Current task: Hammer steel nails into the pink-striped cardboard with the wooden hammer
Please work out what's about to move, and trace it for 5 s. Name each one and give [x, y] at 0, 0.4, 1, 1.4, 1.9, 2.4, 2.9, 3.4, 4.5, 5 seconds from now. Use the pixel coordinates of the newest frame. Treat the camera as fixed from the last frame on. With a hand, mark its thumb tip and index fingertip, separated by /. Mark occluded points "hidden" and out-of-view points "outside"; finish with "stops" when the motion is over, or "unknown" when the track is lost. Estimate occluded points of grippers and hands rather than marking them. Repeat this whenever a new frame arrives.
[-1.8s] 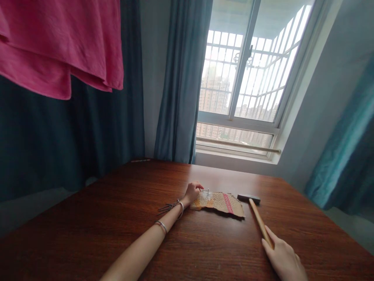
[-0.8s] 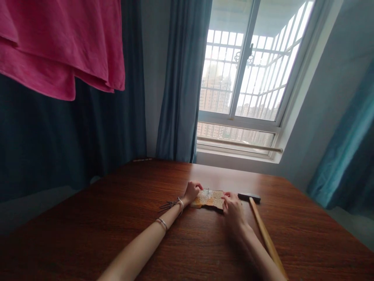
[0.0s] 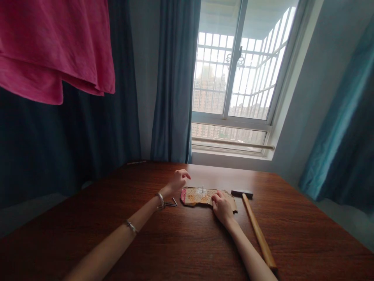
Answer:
steel nail: hidden hidden [160, 207] [161, 203] [194, 202] [204, 200] [206, 187] [204, 189] stops
left hand: [184, 179]/[190, 180] [159, 199]/[160, 200] [159, 206]/[159, 208] [160, 200]/[160, 202] [190, 200]/[190, 203] [202, 199]/[202, 202] [197, 185]/[201, 182] [197, 188]/[202, 185] [204, 188]/[204, 188] [205, 189]/[204, 189]
right hand: [216, 200]/[213, 201] [216, 201]/[213, 202] [216, 201]/[213, 202] [217, 200]/[213, 200] [203, 201]/[199, 202] [206, 198]/[204, 199] [208, 184]/[206, 185] [206, 187]/[203, 187] [205, 190]/[203, 191] [205, 190]/[203, 191]

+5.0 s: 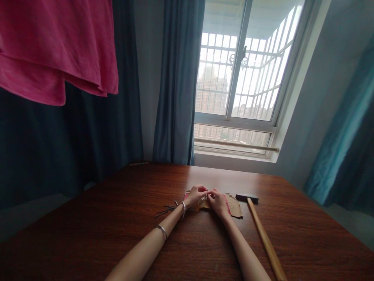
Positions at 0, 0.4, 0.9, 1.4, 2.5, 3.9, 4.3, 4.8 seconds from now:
wooden-handled hammer: [258, 223] [258, 223] [259, 223] [248, 208] [229, 211] stops
right hand: [209, 195]/[206, 196] [233, 194]/[232, 190] [255, 218]/[258, 221] [240, 198]/[241, 198] [224, 205]/[221, 199] stops

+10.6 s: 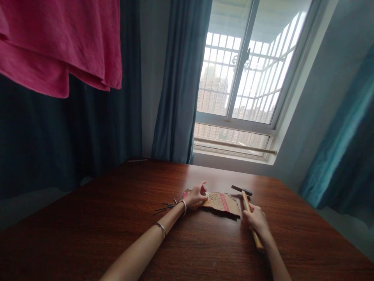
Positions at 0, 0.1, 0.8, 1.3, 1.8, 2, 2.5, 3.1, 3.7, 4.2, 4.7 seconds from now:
steel nail: hidden hidden hidden hidden hidden hidden [162, 210] [166, 205] [209, 211] [211, 207] [210, 189]
left hand: [207, 198]/[208, 183] [207, 199]/[208, 183] [206, 198]/[207, 184] [199, 186]/[204, 178] [186, 188]/[188, 188] [174, 195]/[174, 195] [160, 211]/[159, 212] [166, 204]/[164, 205] [208, 215]/[208, 218] [208, 208]/[208, 209] [204, 191]/[207, 178]
right hand: [246, 211]/[244, 207] [245, 211]/[243, 209] [245, 213]/[243, 210] [247, 214]/[248, 214] [249, 215]/[250, 215] [249, 211]/[250, 207] [242, 206]/[239, 202] [238, 205]/[234, 202] [214, 210]/[210, 210] [216, 205]/[212, 205] [212, 188]/[209, 187]

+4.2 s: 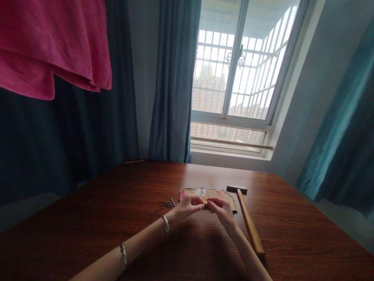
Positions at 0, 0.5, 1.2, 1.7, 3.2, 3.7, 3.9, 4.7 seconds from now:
wooden-handled hammer: [247, 215] [247, 215] [247, 215] [247, 215] [250, 213] [232, 204] [226, 204] [225, 208]
steel nail: [206, 204] [206, 186] [203, 188] stops
left hand: [202, 205]/[203, 206] [200, 188]/[203, 176] [200, 189]/[203, 179] [203, 189]/[204, 186] [204, 189]/[204, 189] stops
right hand: [210, 201]/[207, 201] [207, 185]/[205, 184] [206, 187]/[203, 187] [206, 189]/[203, 190] [247, 207]/[248, 210] [227, 194]/[225, 196] [223, 196]/[221, 199] [220, 197]/[217, 199]

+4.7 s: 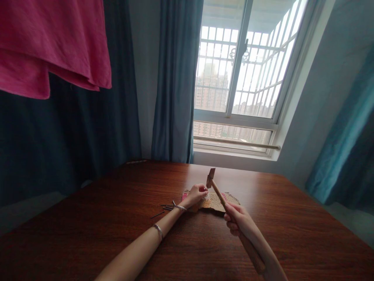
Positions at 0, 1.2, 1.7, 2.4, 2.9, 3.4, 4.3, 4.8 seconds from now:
left hand: [208, 192]/[207, 193] [208, 192]/[207, 193] [208, 192]/[207, 193] [208, 192]/[208, 192] [208, 198]/[205, 184] unknown
right hand: [225, 203]/[222, 204] [224, 202]/[223, 207] [224, 203]/[224, 207] [225, 202]/[222, 204] [228, 201]/[227, 207] stops

